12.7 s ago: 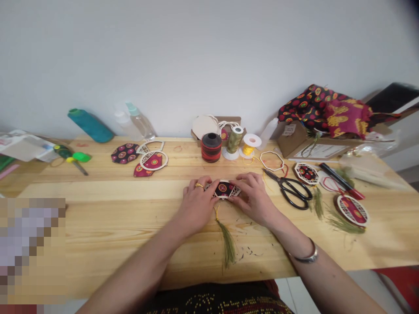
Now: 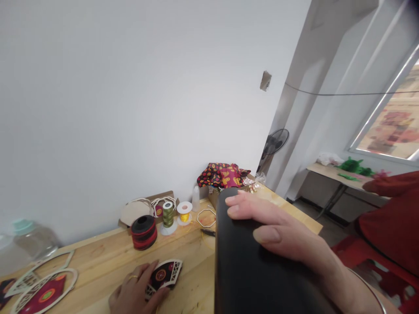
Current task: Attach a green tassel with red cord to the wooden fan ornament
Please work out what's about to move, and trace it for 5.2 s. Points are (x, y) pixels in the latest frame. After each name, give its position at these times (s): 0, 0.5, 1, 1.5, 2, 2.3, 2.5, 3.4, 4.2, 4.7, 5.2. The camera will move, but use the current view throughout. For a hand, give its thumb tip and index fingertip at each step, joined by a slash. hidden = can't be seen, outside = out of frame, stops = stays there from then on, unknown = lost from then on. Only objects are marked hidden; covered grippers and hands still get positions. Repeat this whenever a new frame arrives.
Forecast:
black thermos bottle: hidden hidden hidden (273, 198) (221, 207) (206, 204) stops
round black thermos lid: hidden hidden hidden (233, 276) (233, 276) (233, 276) (233, 276) (230, 278) (215, 179) stops

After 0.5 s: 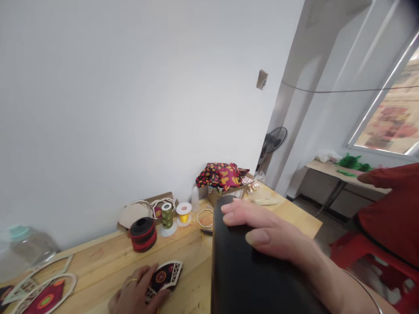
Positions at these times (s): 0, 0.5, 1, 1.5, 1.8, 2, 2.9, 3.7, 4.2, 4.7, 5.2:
black thermos bottle: hidden hidden (271, 198) (219, 208) (204, 206) stops
round black thermos lid: hidden hidden (234, 277) (234, 277) (234, 277) (234, 277) (231, 279) (214, 180) stops

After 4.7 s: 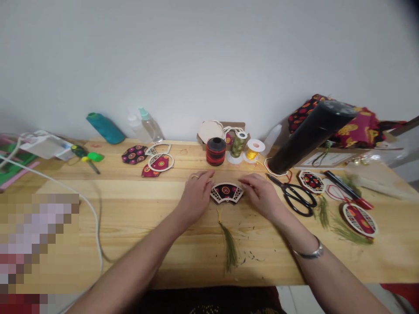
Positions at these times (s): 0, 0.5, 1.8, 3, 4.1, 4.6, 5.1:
left hand: (212, 181)/(215, 173) (222, 205)/(213, 183) (220, 200)/(217, 186) (217, 201)/(214, 179) (218, 203)/(217, 179) (218, 200)/(217, 180) (219, 204)/(213, 181)
right hand: (243, 184)/(236, 182) (235, 204)/(239, 181) (237, 203)/(241, 175) (236, 203)/(237, 176) (235, 202)/(233, 177) (235, 206)/(235, 176) (237, 202)/(238, 188)

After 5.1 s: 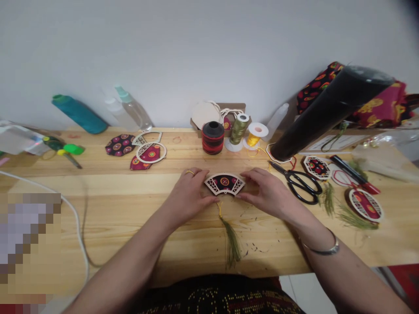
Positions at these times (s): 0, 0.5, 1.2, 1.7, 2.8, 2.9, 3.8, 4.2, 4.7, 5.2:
wooden fan ornament with green tassel: (225, 183) (225, 184) (225, 184) (225, 183) (224, 183) (225, 183) (224, 184) (224, 186) (223, 190) (222, 196)
left hand: (218, 196)/(211, 171) (222, 192)/(213, 172) (221, 191)/(215, 175) (221, 190)/(214, 175) (220, 191)/(215, 180) (220, 191)/(215, 181) (205, 179)/(211, 167) (205, 184)/(211, 171) (204, 188)/(209, 176) (204, 196)/(211, 187)
right hand: (238, 193)/(239, 178) (252, 183)/(246, 185) (249, 184)/(242, 183) (235, 190)/(235, 173) (233, 193)/(230, 179) (233, 192)/(230, 180) (233, 192)/(231, 182) (233, 194)/(230, 182) (232, 197)/(228, 186) (231, 206)/(227, 194)

